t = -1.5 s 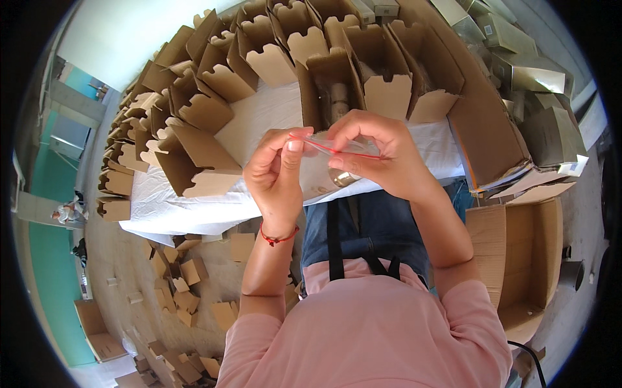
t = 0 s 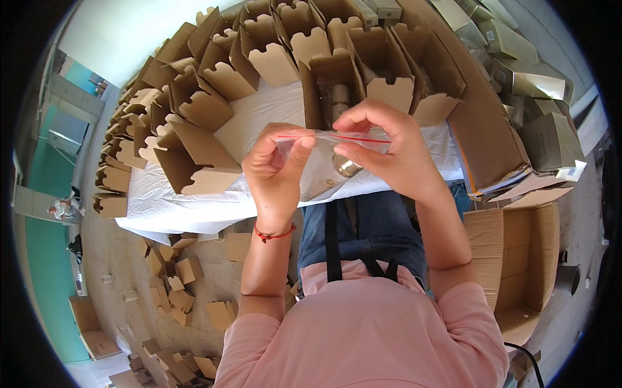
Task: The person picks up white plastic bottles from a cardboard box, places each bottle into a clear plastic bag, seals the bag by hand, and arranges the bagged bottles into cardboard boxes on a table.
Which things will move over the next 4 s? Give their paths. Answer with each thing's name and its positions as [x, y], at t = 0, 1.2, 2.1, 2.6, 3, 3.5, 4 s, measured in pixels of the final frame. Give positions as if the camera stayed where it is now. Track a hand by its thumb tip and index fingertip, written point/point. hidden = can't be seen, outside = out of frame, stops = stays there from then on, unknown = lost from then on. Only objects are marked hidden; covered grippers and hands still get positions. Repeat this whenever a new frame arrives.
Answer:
white bottle in clear zip bag: [333, 167] [328, 167] [339, 176] [341, 178] [341, 180] [355, 178] [355, 176]
left hand: [313, 141]/[309, 136] [313, 143]/[311, 136] [332, 143]/[329, 135] [332, 144]/[329, 138] [336, 146]/[333, 139] [315, 140]/[314, 132] [298, 136]/[299, 131]
right hand: [343, 147]/[346, 133] [358, 151]/[361, 144] [363, 146]/[367, 144] [362, 148]/[372, 146] [363, 146]/[373, 141] [365, 140]/[366, 137] [369, 137]/[370, 136]

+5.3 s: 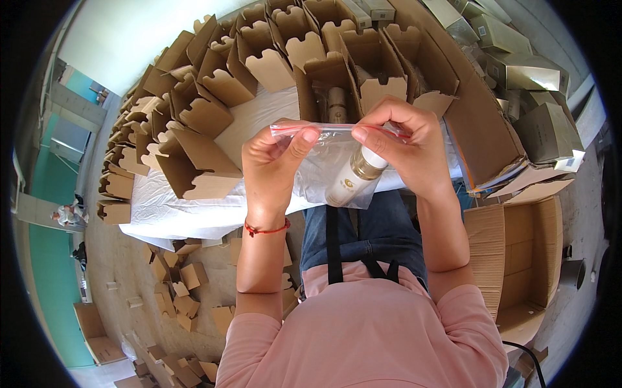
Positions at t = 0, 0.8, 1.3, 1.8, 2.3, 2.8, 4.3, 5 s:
white bottle in clear zip bag: [352, 175] [341, 171] [331, 173] [302, 214] [246, 245] [227, 167] hidden hidden
open brown cardboard box: [197, 163] [197, 163] [197, 163] [197, 163] [193, 163] [268, 134] stops
left hand: [313, 135]/[313, 128] [306, 134]/[305, 132] [305, 147]/[302, 145] [285, 191]/[277, 187] [239, 241]/[240, 227] [220, 140]/[241, 140] [459, 41]/[450, 37] [381, 125]/[388, 135]
right hand: [357, 133]/[361, 134] [350, 144]/[349, 136] [338, 158]/[340, 155] [307, 188]/[308, 188] [188, 160]/[196, 143] [280, 152]/[274, 112] [381, 149]/[388, 143] [440, 142]/[438, 126]

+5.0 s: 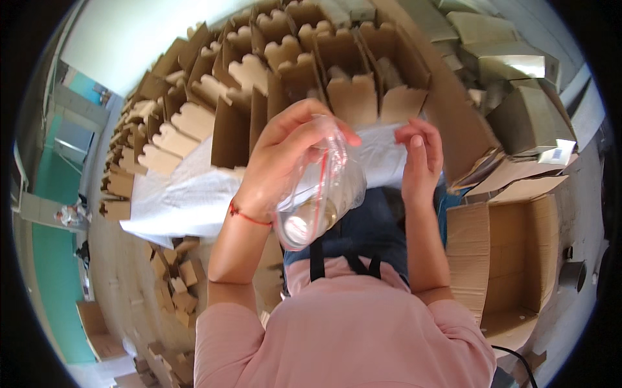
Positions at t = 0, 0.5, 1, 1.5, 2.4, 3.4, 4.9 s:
white bottle in clear zip bag: [319, 199] [312, 189] [299, 194] [296, 186] [302, 193] [304, 189] [301, 185]
left hand: [326, 121]/[335, 131] [283, 202]/[299, 160] [288, 182]/[305, 167] [268, 167]/[291, 157] [278, 181]/[285, 177] [291, 176]/[288, 168] [273, 169]/[271, 169]
right hand: [410, 137]/[409, 121] [324, 157]/[318, 159] [315, 162]/[314, 144] [325, 171]/[326, 159] [319, 196]/[321, 184] [311, 172]/[316, 171] [311, 168]/[314, 164]

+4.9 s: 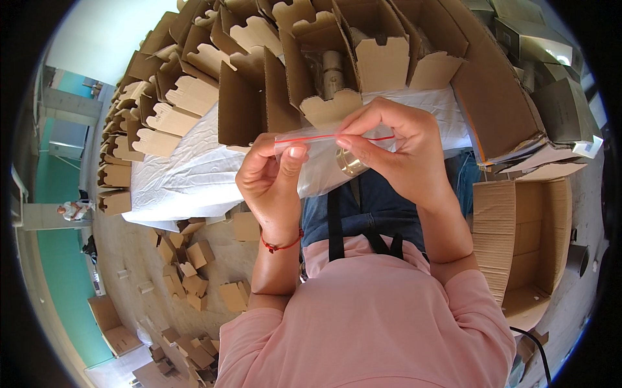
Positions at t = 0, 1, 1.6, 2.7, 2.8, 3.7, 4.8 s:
left hand: [299, 147]/[296, 146] [322, 148]/[317, 142] [304, 146]/[298, 142] [310, 147]/[302, 146] [310, 149]/[299, 150] [292, 149]/[287, 150] [318, 155]/[314, 153]
right hand: [346, 144]/[351, 139] [341, 146]/[352, 145] [350, 141]/[356, 137] [353, 142]/[352, 126] [352, 145]/[352, 132] [357, 135]/[361, 129] [343, 152]/[344, 147]

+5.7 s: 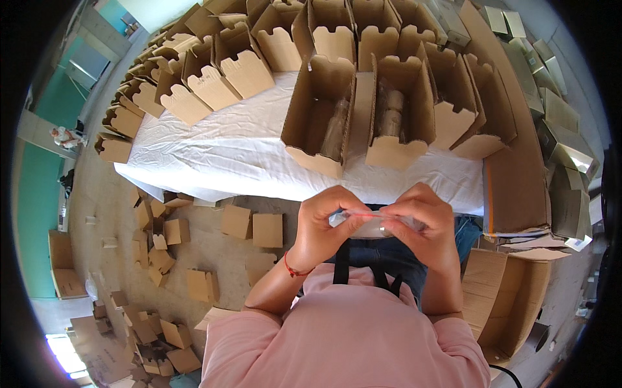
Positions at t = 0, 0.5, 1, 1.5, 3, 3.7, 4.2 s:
white bottle in clear zip bag: [335, 131] [335, 131] [335, 131] [335, 131] [335, 131] [315, 135] [294, 139]
white bottle in clear zip bag: [369, 227] [338, 231] [333, 232] [324, 221] [247, 137] [241, 111] [227, 119]
open brown cardboard box: [320, 114] [320, 114] [320, 114] [320, 114] [320, 114] [302, 115] [280, 123]
open brown cardboard box: [243, 63] [243, 63] [238, 59] [237, 110] [252, 111] [250, 97] [227, 107]
open brown cardboard box: [401, 111] [401, 111] [401, 111] [401, 111] [385, 102] [362, 119] [329, 122]
open brown cardboard box: [451, 97] [451, 97] [451, 97] [451, 97] [451, 97] [439, 99] [387, 106]
open brown cardboard box: [488, 107] [488, 107] [488, 107] [488, 107] [488, 107] [491, 102] [439, 106]
left hand: [368, 220]/[365, 215] [332, 222]/[336, 218] [241, 74]/[238, 66] [252, 188]/[252, 140] [286, 96]/[265, 117] [318, 102]/[294, 86] [299, 103]/[260, 85]
right hand: [386, 222]/[389, 217] [349, 222]/[347, 218] [345, 231]/[345, 224] [345, 216]/[343, 211] [360, 150]/[360, 141] [473, 105]/[479, 101] [418, 113]/[425, 117]

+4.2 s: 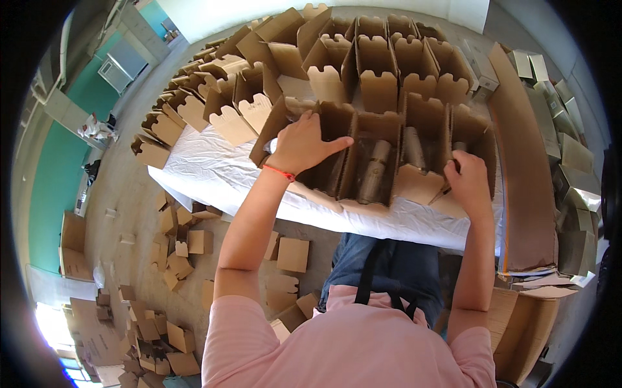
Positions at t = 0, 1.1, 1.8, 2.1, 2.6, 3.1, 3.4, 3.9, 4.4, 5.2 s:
white bottle in clear zip bag: [336, 173] [324, 175] hidden hidden hidden hidden hidden hidden hidden hidden
white bottle in clear zip bag: [275, 145] [268, 152] [233, 138] hidden hidden hidden hidden hidden hidden hidden
open brown cardboard box: [326, 157] [305, 160] [257, 139] [207, 133] [256, 127] stops
open brown cardboard box: [279, 136] [265, 145] [232, 130] [187, 127] hidden hidden hidden hidden hidden hidden
open brown cardboard box: [372, 163] [358, 172] [298, 145] [236, 143] [280, 127] stops
open brown cardboard box: [423, 150] [412, 155] [349, 136] [274, 128] [346, 144] stops
open brown cardboard box: [470, 157] [460, 170] [395, 151] [314, 142] [352, 140] stops
pair of empty brown cardboard boxes: [241, 105] [175, 122] [268, 230] [261, 226] [353, 231] [394, 150] stops
shiny gold product carton: [577, 250] [577, 250] [577, 250] [577, 250] [577, 250] [577, 250] [577, 250] hidden [595, 251] [597, 242]
left hand: [349, 143]/[312, 119] [166, 135]/[158, 142] [249, 231]/[235, 239] [234, 228]/[219, 236] [329, 246]/[314, 243] [392, 138]/[382, 134] [435, 214]/[450, 205] [432, 218]/[444, 212] [430, 220]/[442, 215] [431, 220]/[444, 217]
right hand: [451, 162]/[457, 166] [473, 184]/[466, 175] [423, 162]/[421, 153] [341, 152]/[352, 138] [428, 193]/[428, 181] [485, 244]/[494, 227] unknown

